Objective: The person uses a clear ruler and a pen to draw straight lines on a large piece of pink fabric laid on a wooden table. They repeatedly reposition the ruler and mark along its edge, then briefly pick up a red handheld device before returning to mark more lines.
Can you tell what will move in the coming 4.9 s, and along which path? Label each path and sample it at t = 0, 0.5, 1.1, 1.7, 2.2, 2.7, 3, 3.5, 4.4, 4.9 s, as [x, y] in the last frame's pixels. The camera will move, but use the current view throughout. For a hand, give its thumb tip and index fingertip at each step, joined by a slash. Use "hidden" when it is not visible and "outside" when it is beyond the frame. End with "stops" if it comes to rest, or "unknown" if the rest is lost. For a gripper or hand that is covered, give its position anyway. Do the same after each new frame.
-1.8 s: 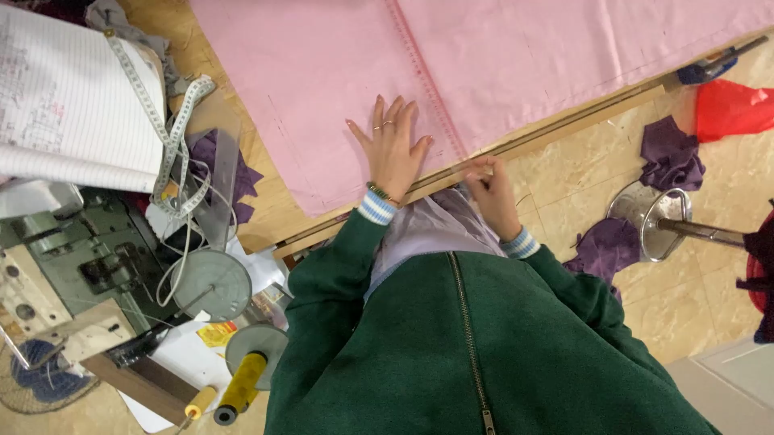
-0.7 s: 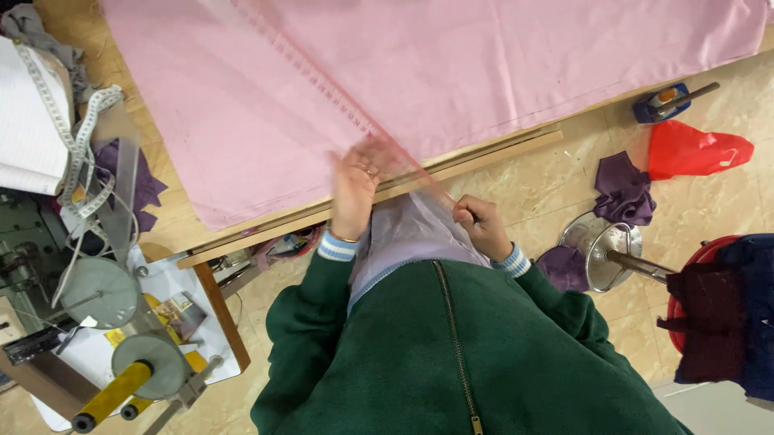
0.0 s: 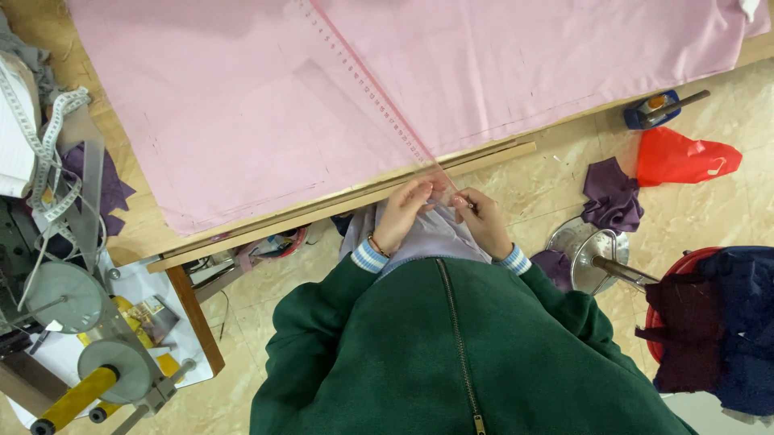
clear ruler with red markings: [359, 80] [415, 135] [483, 144] [563, 117] [509, 150] [509, 152] [509, 151] [505, 141] [506, 139] [513, 160]
black pen: [470, 205] [468, 192] [510, 183] [569, 191] [535, 190] [538, 193] [550, 184] outside [551, 63] [533, 179]
left hand: [431, 186]/[436, 173] [432, 180]/[438, 171] [433, 147]/[429, 131] [442, 148]/[438, 129] [481, 113]/[478, 61] [484, 115]/[481, 69] [483, 106]/[482, 68] [500, 86]/[484, 23] [494, 86]/[482, 25] [503, 91]/[487, 35]
right hand: [454, 197]/[450, 204] [456, 183]/[446, 184] [498, 170]/[492, 178] [559, 173]/[548, 177] [522, 174]/[514, 180] [524, 177]/[516, 182] [537, 173]/[535, 169] outside [547, 49]/[534, 61] [522, 168]/[514, 170]

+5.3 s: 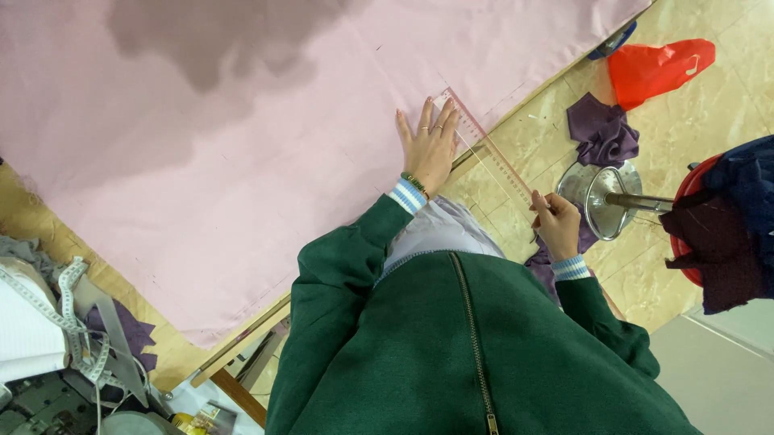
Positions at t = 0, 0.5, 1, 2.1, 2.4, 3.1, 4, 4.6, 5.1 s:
clear ruler with red markings: [526, 203] [525, 201] [527, 204] [513, 193] [516, 191] [518, 196] [498, 137] stops
black pen: [516, 185] [537, 192] [540, 196] [476, 77] [466, 80] [541, 189] [502, 122] [532, 142] [532, 140]
left hand: [453, 137]/[458, 109] [451, 141]/[458, 118] [457, 139]/[462, 120] [466, 145]/[461, 118] [466, 144]/[462, 117] [469, 145]/[462, 112] [395, 72]/[359, 44] [396, 74]/[362, 42] [404, 77]/[360, 43]
right hand: [533, 191]/[529, 209] [525, 177]/[518, 184] [526, 182]/[522, 190] [464, 67]/[468, 82] [453, 70]/[461, 84] [520, 186]/[522, 199] [482, 117]/[490, 116] [513, 137]/[519, 144] [514, 136]/[519, 141]

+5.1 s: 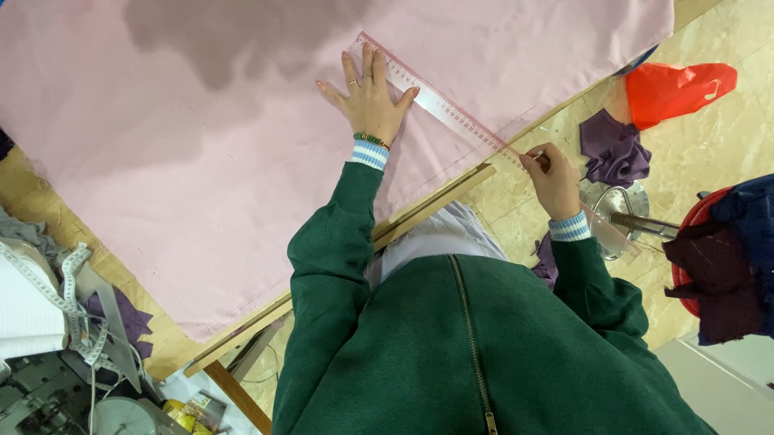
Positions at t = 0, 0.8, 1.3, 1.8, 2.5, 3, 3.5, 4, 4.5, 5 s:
clear ruler with red markings: [508, 158] [505, 155] [505, 154] [483, 140] [481, 141] [475, 137] [469, 133] [480, 142] [461, 120] [442, 107]
black pen: [542, 161] [530, 160] [538, 126] [405, 35] [496, 108] [451, 81] [418, 55] [455, 95] [489, 130] [519, 162]
left hand: [417, 88]/[376, 50] [416, 89]/[375, 50] [417, 92]/[381, 57] [423, 89]/[390, 62] [421, 93]/[388, 62] [429, 100]/[395, 72] [426, 99]/[397, 71] [428, 100]/[395, 72] [412, 70]/[382, 35] [405, 48]/[365, 5]
right hand: [524, 155]/[528, 161] [501, 175]/[521, 153] [533, 124]/[526, 126] [412, 28]/[399, 29] [497, 103]/[488, 109] [437, 64]/[446, 80] [414, 46]/[413, 61] [555, 161]/[547, 166] [532, 175]/[519, 180] [518, 156]/[503, 158]

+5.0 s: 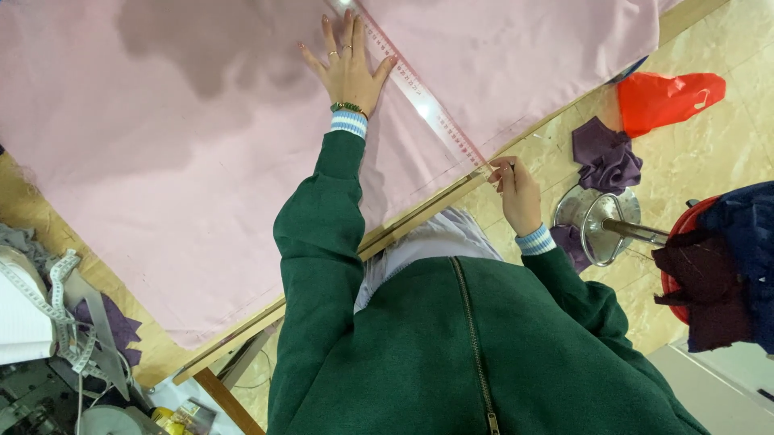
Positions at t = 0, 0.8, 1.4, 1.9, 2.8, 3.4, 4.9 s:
clear ruler with red markings: [433, 114] [436, 118] [414, 96] [420, 96] [420, 95] [420, 99] [442, 119]
black pen: [509, 169] [434, 65] outside outside outside outside [472, 101]
left hand: [397, 55]/[356, 13] [402, 68]/[354, 11] [401, 74]/[348, 5] [403, 77]/outside [403, 78]/outside [403, 79]/outside [440, 109]/[393, 50]
right hand: [508, 163]/[494, 165] [521, 148]/[514, 149] outside outside outside outside [473, 86]/[469, 97]

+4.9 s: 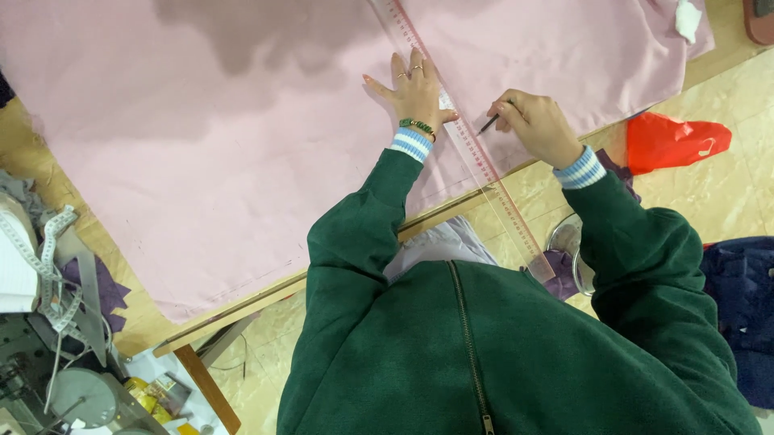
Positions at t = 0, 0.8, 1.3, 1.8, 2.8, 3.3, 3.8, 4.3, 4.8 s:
clear ruler with red markings: [461, 130] [453, 124] [454, 126] [449, 110] [235, 187] [172, 216] [121, 188] [228, 110] [253, 75]
black pen: [495, 117] [437, 37] [484, 135] [523, 217] [420, 231] [343, 258] [332, 267] [353, 248] [344, 225]
left hand: [460, 120]/[424, 55] [456, 119]/[423, 56] [459, 122]/[423, 55] [485, 129]/[473, 112] outside [192, 275]/[155, 282] [109, 200]/[134, 187] [205, 112]/[186, 126] [240, 81]/[213, 82]
right hand: [499, 102]/[493, 113] [441, 29]/[435, 40] [565, 137]/[542, 144] [509, 209]/[507, 208] [397, 228]/[390, 224] [325, 252]/[317, 251] [313, 261]/[307, 249] [333, 238]/[329, 228] [332, 221]/[323, 214]

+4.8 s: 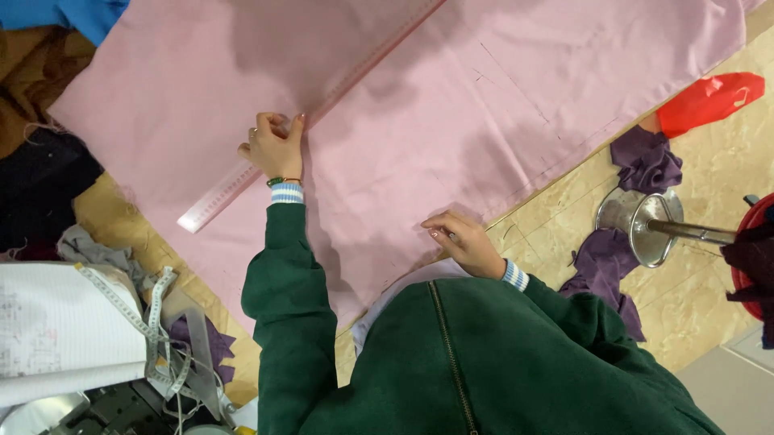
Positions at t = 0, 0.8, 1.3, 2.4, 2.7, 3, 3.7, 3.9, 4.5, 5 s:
clear ruler with red markings: [317, 109] [314, 97] [304, 102] [309, 97] [308, 97] [311, 96] [351, 156] [397, 223] [405, 223] [408, 221]
black pen: [444, 232] [436, 227] [417, 180] [355, 63] [356, 62] [361, 63] [518, 217] [505, 235] [504, 244] [496, 241]
left hand: [306, 117]/[282, 122] [299, 110]/[276, 115] [296, 109]/[277, 114] [294, 105]/[274, 113] [294, 104]/[274, 113] [295, 107]/[275, 114] [317, 181]/[299, 185] [376, 237]/[360, 240] [396, 232]/[373, 235] [397, 233]/[374, 237]
right hand: [431, 230]/[421, 225] [422, 227]/[413, 222] [432, 169]/[409, 170] [347, 61]/[355, 65] [347, 60]/[356, 66] [351, 60]/[360, 64] [509, 209]/[509, 213] [493, 228]/[491, 231] [489, 240]/[487, 246] [483, 239]/[481, 243]

